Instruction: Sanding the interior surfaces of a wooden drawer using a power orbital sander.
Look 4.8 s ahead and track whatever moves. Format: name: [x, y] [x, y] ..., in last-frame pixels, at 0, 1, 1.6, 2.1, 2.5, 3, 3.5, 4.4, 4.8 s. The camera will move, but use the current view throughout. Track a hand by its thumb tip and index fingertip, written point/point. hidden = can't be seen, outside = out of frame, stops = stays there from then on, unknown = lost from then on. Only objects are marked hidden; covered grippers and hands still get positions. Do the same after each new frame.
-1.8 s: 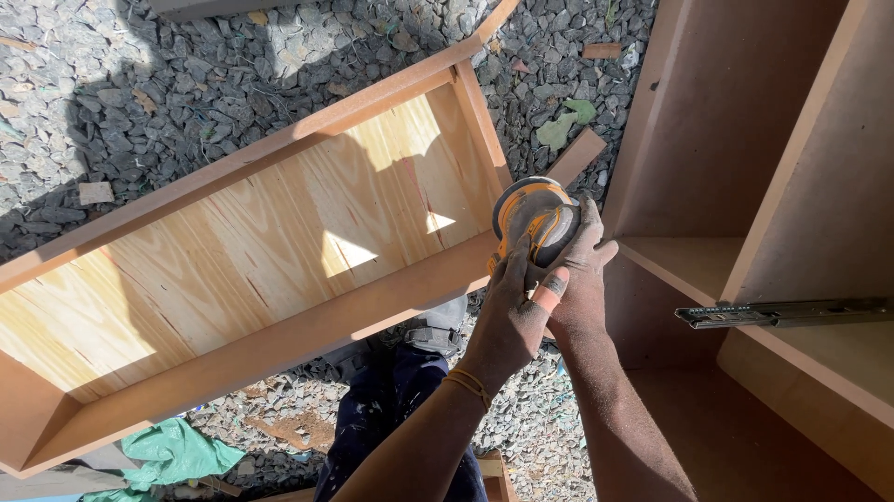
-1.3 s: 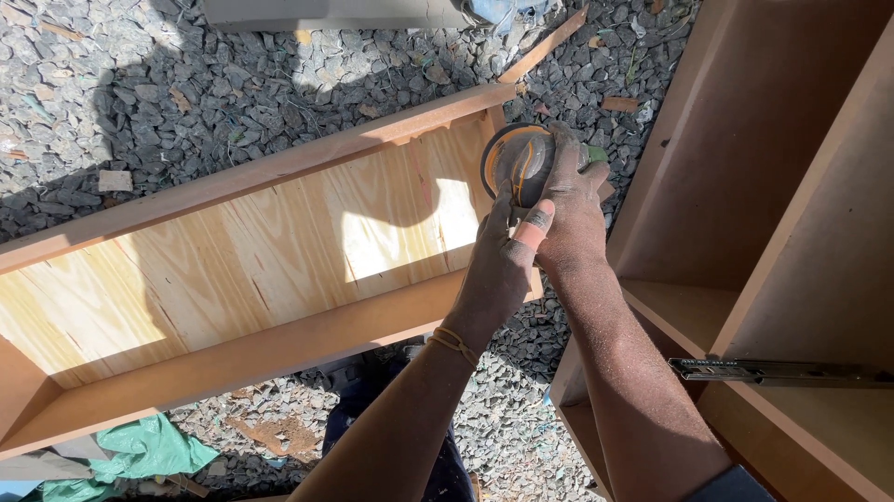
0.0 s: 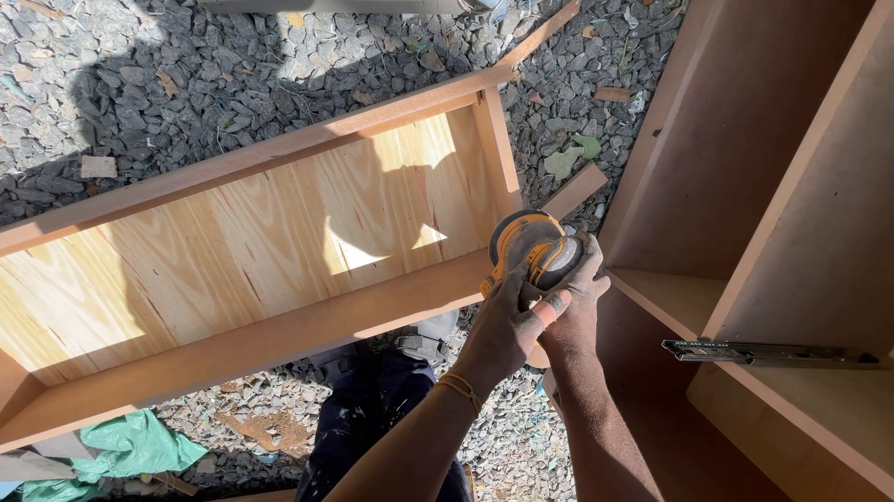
orange and black orbital sander: [535, 258] [539, 156] [566, 225] [535, 283] [519, 221] [495, 183] [530, 250] [563, 277] [549, 169]
left hand: [585, 281]/[537, 254] [547, 264]/[497, 203] [570, 292]/[539, 234] [524, 320]/[513, 303] [483, 275]/[469, 247] [423, 214]/[446, 210] [483, 276]/[497, 289] [570, 337]/[533, 293] [546, 247]/[510, 197]
right hand: [520, 274]/[587, 236] [537, 145]/[601, 113] [586, 216]/[616, 206] [517, 314]/[576, 273] [465, 262]/[492, 194] [449, 224]/[459, 144] [495, 288]/[525, 224] [564, 286]/[614, 260] [533, 169]/[605, 132]

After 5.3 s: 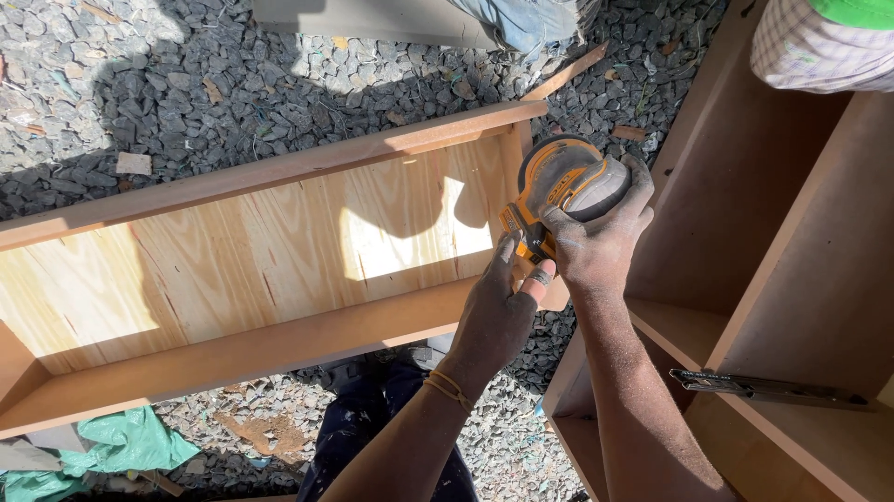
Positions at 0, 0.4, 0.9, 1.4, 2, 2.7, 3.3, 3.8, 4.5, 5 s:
orange and black orbital sander: [567, 190] [504, 146] [441, 166] [492, 163] [575, 100] [417, 114] [242, 198] [207, 175] [328, 163] [96, 211]
left hand: [544, 264]/[513, 230] [515, 229]/[477, 190] [436, 267]/[413, 213] [519, 247]/[479, 207] [648, 143]/[540, 145] [457, 171]/[403, 176] [208, 282]/[230, 253] [168, 255]/[196, 228] [279, 236]/[306, 215] [19, 259]/[98, 247]
right hand: [544, 203]/[632, 155] [490, 173]/[563, 83] [442, 176]/[515, 98] [483, 170]/[565, 109] [541, 117]/[640, 39] [423, 160]/[457, 75] [274, 223]/[318, 136] [239, 216]/[279, 122] [330, 182]/[405, 97] [130, 249]/[161, 154]

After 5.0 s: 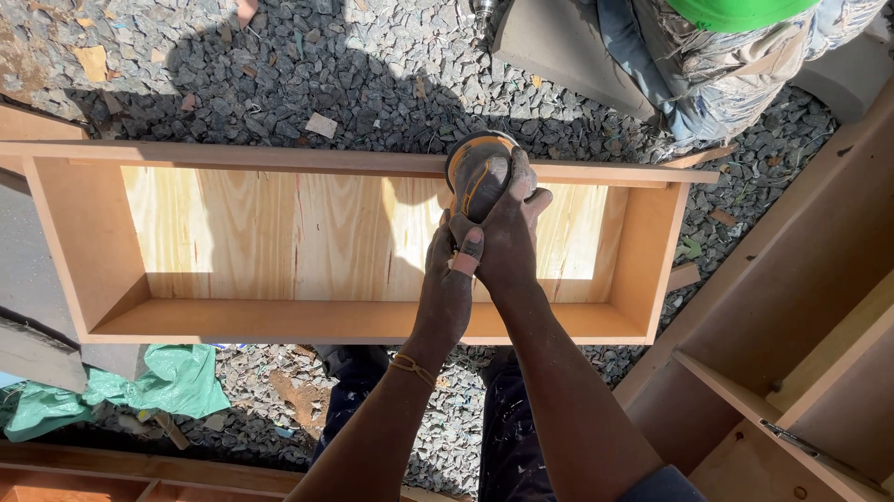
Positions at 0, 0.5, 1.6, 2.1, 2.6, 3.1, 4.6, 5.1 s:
orange and black orbital sander: [481, 179] [477, 175] [405, 160] [312, 159] [274, 161] [385, 159] [507, 165] [478, 169]
left hand: [484, 203]/[457, 204] [476, 221]/[449, 201] [387, 213]/[388, 198] [302, 240]/[300, 197] [274, 238]/[267, 201] [376, 231]/[367, 196] [487, 232]/[479, 200] [464, 239]/[455, 209]
right hand: [463, 211]/[528, 149] [446, 200]/[510, 157] [389, 185]/[456, 116] [302, 183]/[347, 108] [269, 185]/[305, 110] [370, 184]/[429, 115] [469, 185]/[533, 143] [453, 198]/[530, 137]

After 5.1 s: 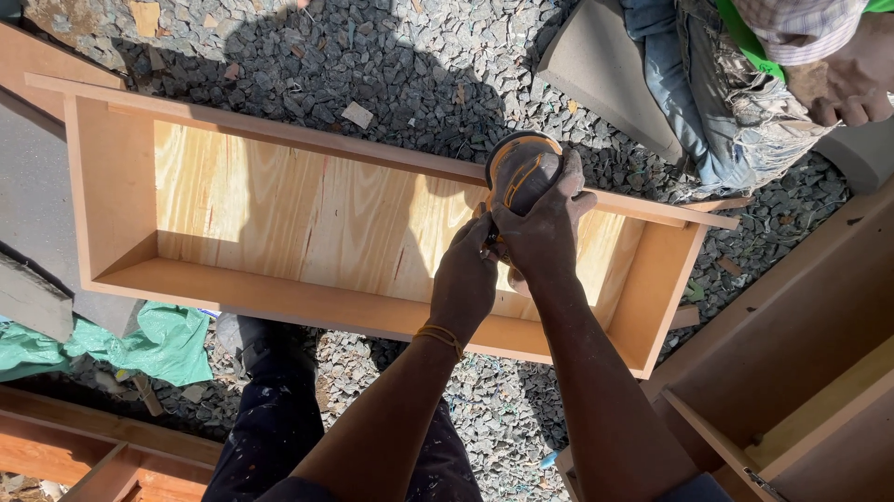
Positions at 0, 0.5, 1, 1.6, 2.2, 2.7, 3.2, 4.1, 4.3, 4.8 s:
orange and black orbital sander: [524, 176] [359, 139] [186, 114] [206, 125] [77, 81] outside outside outside outside outside
left hand: [499, 240]/[492, 211] [337, 204]/[342, 183] [168, 185]/[185, 164] [192, 189]/[212, 170] [74, 155]/[96, 136] outside/[19, 125] outside [15, 162]/[34, 155] [29, 173]/[48, 153] outside/[5, 133]
right hand: [496, 200]/[580, 153] [333, 160]/[403, 104] [179, 146]/[214, 68] [191, 149]/[243, 79] [73, 116]/[92, 26] outside outside outside outside outside

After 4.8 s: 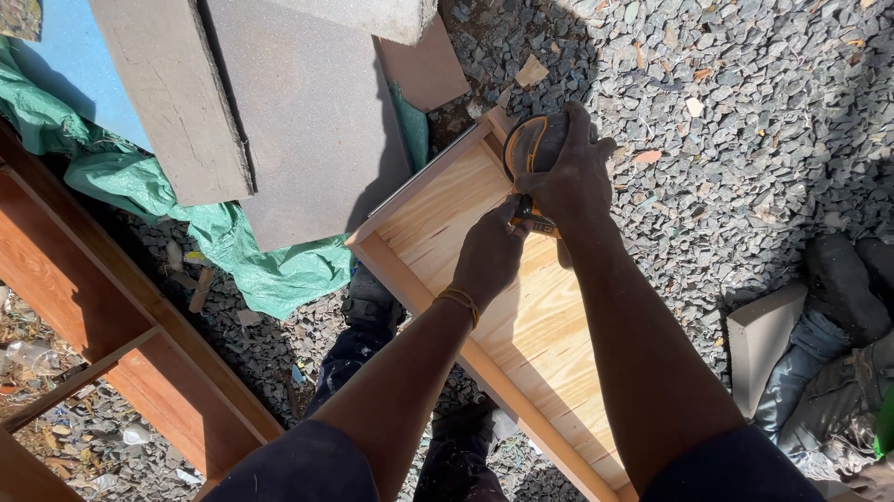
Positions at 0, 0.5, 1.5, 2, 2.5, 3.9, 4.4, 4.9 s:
orange and black orbital sander: [536, 153] [513, 126] [563, 170] [504, 109] [583, 202] [547, 138] [556, 168] [649, 274]
left hand: [530, 219]/[519, 199] [506, 197]/[506, 174] [548, 231]/[539, 208] [478, 174]/[474, 150] [542, 254]/[546, 229] [498, 187]/[497, 162] [507, 213]/[507, 188] [598, 305]/[598, 278]
right hand: [524, 177]/[571, 103] [492, 162]/[536, 75] [546, 189]/[606, 124] [487, 131]/[546, 68] [559, 216]/[633, 178] [521, 155]/[606, 105] [527, 184]/[612, 152] [621, 284]/[697, 271]

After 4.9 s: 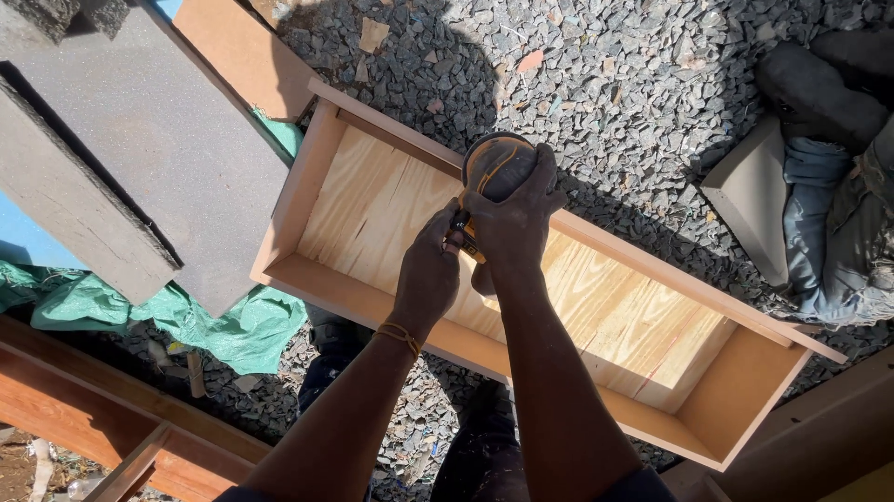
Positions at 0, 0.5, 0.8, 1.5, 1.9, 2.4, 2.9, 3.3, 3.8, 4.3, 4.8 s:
orange and black orbital sander: [499, 174] [640, 264] [614, 273] [810, 361] outside outside [814, 321] [673, 242] [508, 166] [351, 100] [298, 75]
left hand: [458, 230]/[457, 203] [594, 292]/[590, 271] [578, 310]/[557, 280] [787, 396]/[763, 352] [875, 449]/[858, 402] [884, 420]/[873, 375] [823, 344]/[793, 315] [683, 268]/[650, 245] [503, 185]/[481, 163] [336, 123]/[331, 105] [279, 111]/[276, 87]
right hand: [474, 198]/[546, 148] [618, 269]/[691, 257] [588, 287]/[650, 283] [783, 361]/[833, 378] [886, 398]/outside outside [789, 288]/[841, 256] [650, 205]/[693, 166] [484, 134]/[537, 88] [325, 66]/[384, 13] [270, 48]/outside

